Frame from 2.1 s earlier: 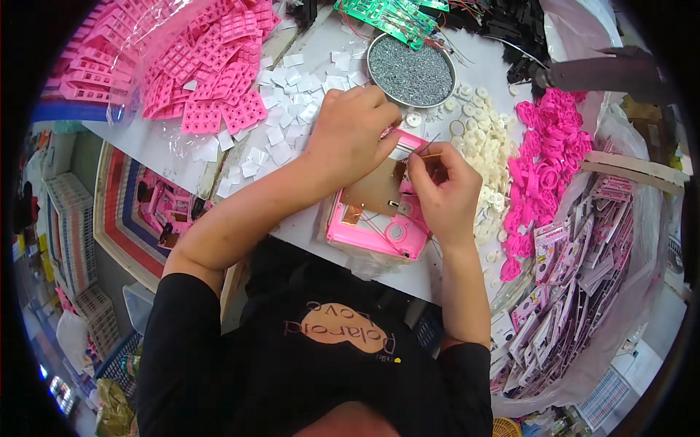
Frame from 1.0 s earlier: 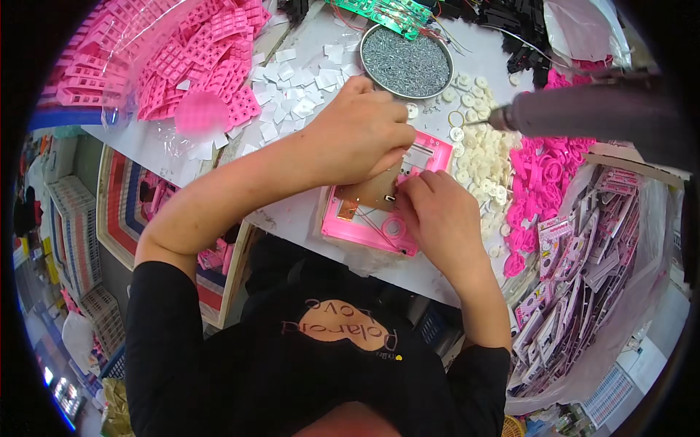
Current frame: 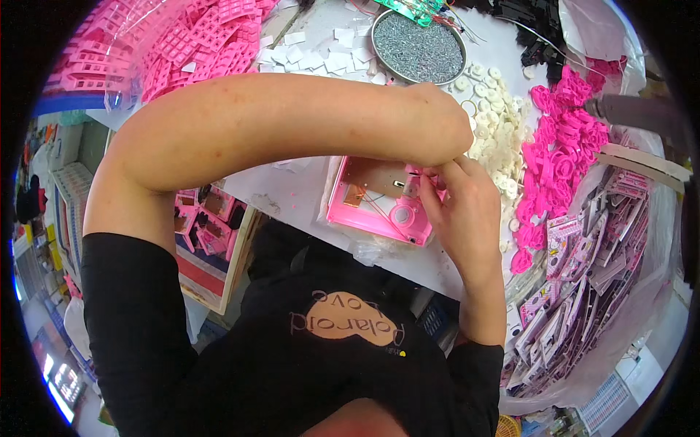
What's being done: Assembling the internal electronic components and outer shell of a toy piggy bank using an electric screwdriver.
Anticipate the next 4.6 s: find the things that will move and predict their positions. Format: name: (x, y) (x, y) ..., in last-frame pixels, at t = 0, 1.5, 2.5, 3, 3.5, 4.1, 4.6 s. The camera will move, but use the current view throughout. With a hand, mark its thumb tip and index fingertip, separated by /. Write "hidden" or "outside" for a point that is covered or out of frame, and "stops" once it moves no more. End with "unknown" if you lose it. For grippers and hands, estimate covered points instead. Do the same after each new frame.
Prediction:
pink panel with circuit board: (385, 190) (390, 183) (396, 188) (394, 177) (395, 177) (394, 182) (384, 197)
thin rubber drive band: hidden (426, 143) (425, 117) (412, 125) hidden hidden hidden
left hand: (413, 154)/(418, 145) (413, 139)/(419, 129) (415, 146)/(403, 130) (391, 132)/(384, 126) (390, 122)/(400, 113) (408, 143)/(410, 139) (396, 169)/(403, 157)
right hand: (426, 179)/(431, 172) (438, 155)/(444, 155) (432, 115)/(439, 112) (436, 131)/(443, 131) (420, 180)/(429, 180) (413, 187)/(421, 184) (415, 187)/(422, 181)

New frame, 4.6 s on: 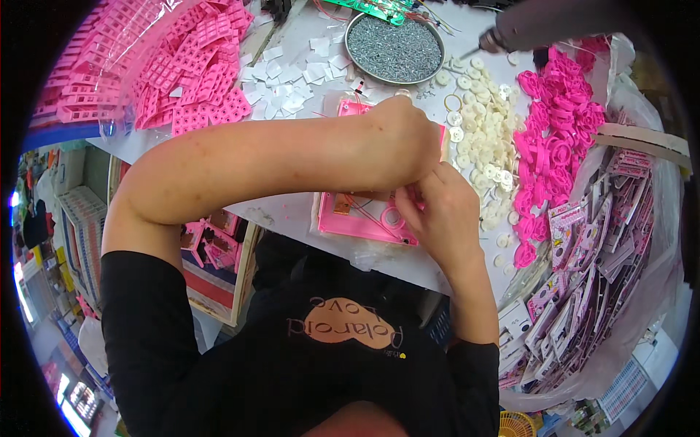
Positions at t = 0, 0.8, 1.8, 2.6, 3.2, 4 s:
pink panel with circuit board: (374, 201) (380, 189) (374, 190) (377, 186) (380, 186) (387, 175)
thin rubber drive band: hidden (414, 141) hidden (400, 129) (400, 136) hidden
left hand: (385, 172)/(391, 159) (395, 138)/(385, 136) (399, 145)/(417, 127) (387, 123)/(389, 106) (387, 143)/(386, 135) (372, 157)/(377, 149)
right hand: (404, 188)/(410, 181) (410, 159)/(413, 149) (413, 187)/(408, 151) (408, 143)/(412, 130) (409, 156)/(412, 140) (512, 92)/(505, 64)

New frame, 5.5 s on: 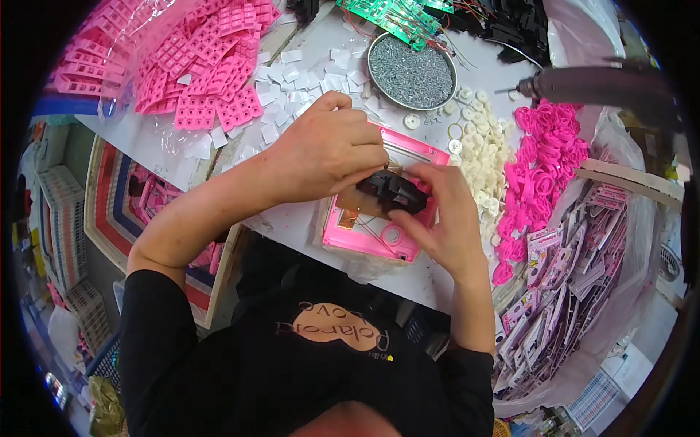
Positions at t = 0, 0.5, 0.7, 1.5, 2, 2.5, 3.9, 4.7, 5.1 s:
pink panel with circuit board: (381, 205) (381, 204) (380, 205) (380, 201) (376, 197) (380, 196) (383, 195) (383, 195) (396, 200)
black plastic motor module: (392, 192) (383, 191) (386, 190) (374, 200) (372, 202) (375, 194) (384, 191) (384, 191) (402, 188)
gray electric screwdriver: (607, 86) (607, 86) (607, 86) (607, 86) (607, 86) (607, 86) (607, 86) (601, 174) (575, 290)
thin rubber drive band: (392, 168) (379, 159) (393, 165) (383, 161) (386, 161) (385, 160) (381, 159) (381, 159) hidden
left hand: (370, 167)/(378, 160) (362, 157)/(369, 148) (370, 172)/(376, 163) (361, 189)/(361, 176) (371, 183)/(362, 177) (374, 176)/(356, 174) (410, 76)/(406, 73) (425, 83)/(420, 79) (388, 212)/(395, 208)
right hand: (400, 213)/(410, 169) (405, 201)/(408, 170) (404, 199)/(406, 169) (396, 210)/(385, 184) (395, 215)/(386, 184) (389, 214)/(392, 174) (579, 135)/(607, 119) (543, 151)/(568, 73) (504, 324)/(562, 224)

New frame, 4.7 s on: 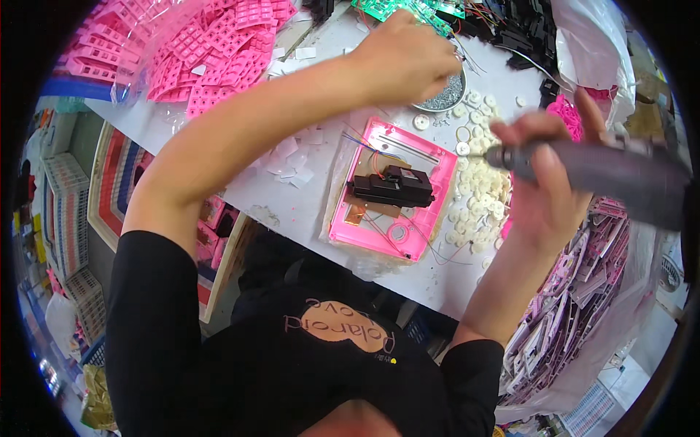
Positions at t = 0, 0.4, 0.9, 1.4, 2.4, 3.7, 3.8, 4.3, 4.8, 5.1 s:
pink panel with circuit board: (390, 194) (401, 198) (393, 199) (385, 199) (385, 191) (385, 191) (385, 191) (385, 191) (400, 203) (399, 206)
black plastic motor module: (390, 189) (407, 186) (398, 190) (389, 194) (396, 192) (406, 148) (405, 147) (405, 147) (422, 150) (430, 154)
gray electric screwdriver: (602, 175) (576, 285) (572, 257) (542, 243) (616, 145) (616, 145) (616, 145) (583, 145) (589, 261) (593, 243)
left hand: (432, 85)/(428, 82) (393, 209)/(401, 204) (370, 212)/(379, 175) (371, 213)/(379, 177) (375, 211)/(385, 168) (410, 79)/(404, 71) (415, 78)/(411, 70) (415, 95)/(412, 89) (407, 194)/(404, 188) (411, 186)/(417, 169)
right hand: (545, 149)/(569, 77) (508, 314)/(563, 215) (499, 251)/(528, 164) (432, 205)/(460, 152) (409, 212)/(411, 166) (435, 176)/(436, 136) (473, 172)/(486, 97) (520, 122)/(533, 79) (533, 252)/(547, 181) (534, 199)/(551, 157)

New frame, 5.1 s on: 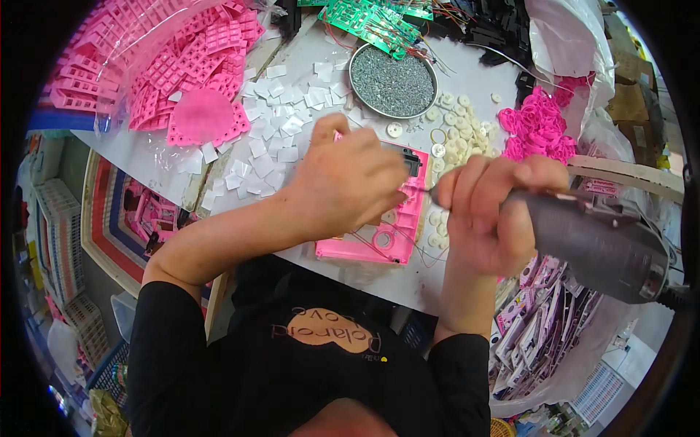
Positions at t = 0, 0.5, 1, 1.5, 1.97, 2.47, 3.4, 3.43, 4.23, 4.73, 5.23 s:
pink panel with circuit board: (377, 216) (376, 209) (280, 189) hidden hidden hidden hidden hidden hidden hidden hidden
black plastic motor module: (406, 162) (403, 162) (243, 129) hidden hidden hidden hidden hidden hidden hidden hidden
gray electric screwdriver: (574, 240) (530, 164) (594, 127) stops
pink panel with keypad holes: hidden hidden hidden hidden hidden hidden hidden hidden (367, 196) (355, 184) (436, 200)
Hello Kitty printed faceplate: hidden hidden hidden hidden hidden hidden hidden hidden hidden (591, 240) (396, 199)
left hand: (389, 195)/(393, 178) (384, 178)/(392, 157) (227, 164)/(226, 132) (250, 247)/(258, 212) (374, 231)/(366, 217) (357, 260)/(375, 228) unknown
right hand: (504, 204)/(522, 158) (435, 130)/(452, 123) (525, 166)/(534, 147) (519, 204)/(525, 174) (395, 222)/(406, 197) (403, 206)/(407, 198) (398, 206)/(405, 200) (399, 207)/(406, 200) (407, 258)/(409, 210) (589, 256)/(592, 256) (376, 285)/(398, 247)

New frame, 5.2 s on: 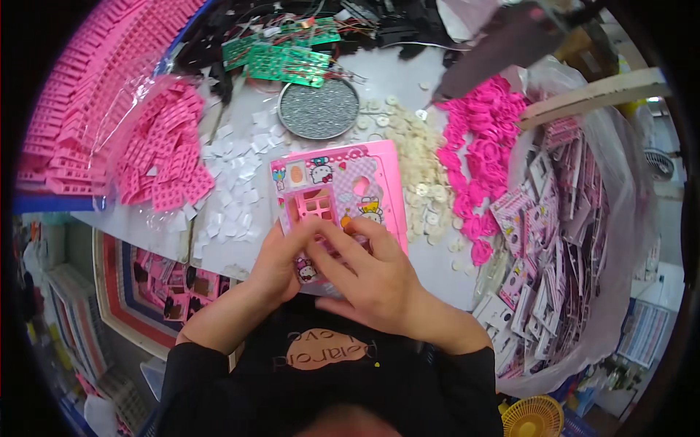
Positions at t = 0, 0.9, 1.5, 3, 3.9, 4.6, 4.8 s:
pink panel with keypad holes: (366, 197) (345, 194) (336, 198) (295, 196) (337, 219) (324, 215) (325, 214)
Hello Kitty printed faceplate: (330, 208) (298, 208) (295, 215) (289, 213) hidden hidden hidden
left hand: (290, 211)/(312, 192) (299, 223)/(250, 158) (301, 230)/(247, 169) (222, 172)/(249, 170) (283, 214)/(295, 194) (313, 256)/(327, 235) (309, 257)/(323, 234)
right hand: (336, 287)/(334, 246) (335, 230)/(339, 180) (322, 240)/(327, 183) (342, 265)/(334, 213) (381, 205)/(366, 178) (355, 219)/(340, 180) (378, 200)/(375, 169)

